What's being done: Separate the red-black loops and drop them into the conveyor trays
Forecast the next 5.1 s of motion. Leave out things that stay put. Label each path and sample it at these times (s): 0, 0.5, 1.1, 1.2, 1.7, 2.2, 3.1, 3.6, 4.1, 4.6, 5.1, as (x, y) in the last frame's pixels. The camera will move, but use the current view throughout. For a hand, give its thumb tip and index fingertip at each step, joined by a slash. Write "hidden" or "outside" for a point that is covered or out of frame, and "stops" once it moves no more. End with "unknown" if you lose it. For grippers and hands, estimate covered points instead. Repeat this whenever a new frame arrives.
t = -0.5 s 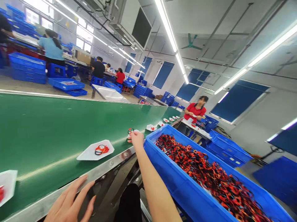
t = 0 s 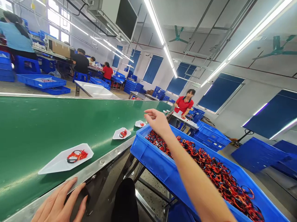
bunch of red-black loops: hidden hidden (160, 130) (154, 127) (29, 192) (25, 186) hidden hidden hidden outside outside
red-black loop: hidden hidden hidden hidden hidden hidden (94, 204) (104, 197) (97, 145) (82, 151) (82, 151)
right hand: (144, 117)/(144, 113) (152, 147)/(153, 146) (159, 125)/(156, 125) (149, 119)/(145, 119) (16, 200)/(18, 191) outside/(5, 174) (111, 176)/(109, 173) (117, 176)/(115, 171) (101, 136)/(98, 134) outside/(48, 221) (96, 191)/(92, 201)

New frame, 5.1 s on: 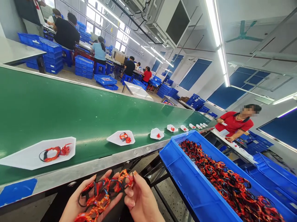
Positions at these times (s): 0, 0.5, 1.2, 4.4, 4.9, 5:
bunch of red-black loops: (98, 197) (98, 196) (93, 194) hidden (96, 185) (96, 185)
red-black loop: (126, 179) (133, 169) (143, 134) hidden hidden hidden
left hand: (102, 180)/(107, 173) (102, 182)/(105, 172) (94, 178)/(102, 171) unknown
right hand: (134, 173)/(130, 179) (138, 169)/(135, 170) (145, 134)/(145, 136) outside outside/(96, 200) outside/(94, 204)

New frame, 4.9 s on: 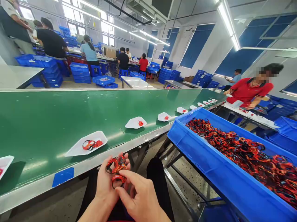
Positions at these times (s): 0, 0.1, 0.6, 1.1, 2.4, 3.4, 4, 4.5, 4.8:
bunch of red-black loops: (116, 166) (116, 166) (117, 168) (98, 165) (103, 170) (106, 173) hidden hidden hidden
red-black loop: (118, 181) (117, 183) (122, 192) (117, 129) outside stops
red-black loop: hidden hidden hidden hidden (121, 160) (90, 137) stops
red-black loop: hidden hidden hidden hidden hidden hidden (114, 165) (120, 164) (120, 161)
left hand: (117, 157)/(122, 153) (117, 157)/(122, 153) (115, 158)/(122, 153) (95, 158)/(104, 150) (102, 162)/(109, 154) (106, 164)/(108, 152) (106, 165)/(115, 155) stops
right hand: (119, 191)/(118, 175) (119, 189)/(118, 178) (128, 198)/(124, 193) (123, 135)/(122, 130) (129, 161)/(130, 151) (115, 165)/(112, 158) (128, 161)/(126, 156) (128, 161)/(127, 157) (129, 158)/(128, 153)

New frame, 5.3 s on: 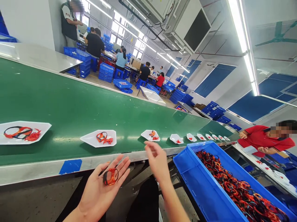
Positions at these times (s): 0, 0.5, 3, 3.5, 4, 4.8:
red-black loop: (110, 176) (133, 171) (140, 139) stops
bunch of red-black loops: hidden hidden (245, 190) (176, 184) (123, 180) (125, 192)
left hand: (113, 163)/(120, 157) (118, 166)/(127, 162) unknown
right hand: (146, 149)/(143, 144) (143, 171)/(140, 177) (238, 173)/(227, 170) unknown

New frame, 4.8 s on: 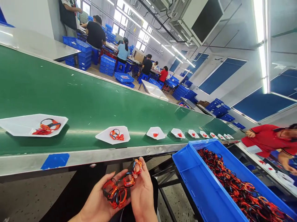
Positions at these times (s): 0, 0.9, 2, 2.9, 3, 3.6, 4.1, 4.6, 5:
bunch of red-black loops: (117, 190) (115, 192) (101, 188) (100, 183) (100, 185) (98, 178) (105, 177) (108, 178) (109, 179)
red-black loop: (136, 167) (127, 169) (132, 154) (112, 130) stops
red-black loop: hidden hidden (121, 174) (119, 168) (123, 166) (142, 132) (133, 130) stops
left hand: (119, 174)/(125, 171) (119, 176)/(123, 175) (105, 170)/(107, 166) (103, 167)/(108, 161) (104, 167)/(112, 160) (99, 164)/(107, 159) (105, 166)/(114, 160) (110, 167)/(116, 163) (111, 168)/(117, 164)
right hand: (141, 167)/(141, 159) (131, 173)/(130, 162) (137, 152)/(135, 144) (121, 175)/(121, 160) (129, 170)/(128, 158) (142, 135)/(144, 127) (112, 190)/(117, 165) (132, 176)/(136, 161) (143, 166)/(136, 162)

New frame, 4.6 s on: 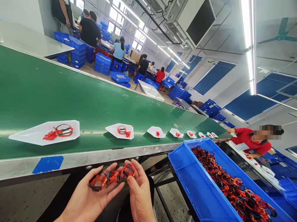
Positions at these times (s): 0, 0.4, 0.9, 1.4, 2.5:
red-black loop: (129, 171) (132, 168) (147, 132) (140, 132) (140, 132)
red-black loop: hidden hidden hidden (128, 172) (155, 131)
right hand: (129, 177)/(133, 161) (140, 166)/(133, 163) (145, 135)/(146, 129) (130, 176)/(130, 166) (109, 193)/(111, 170)

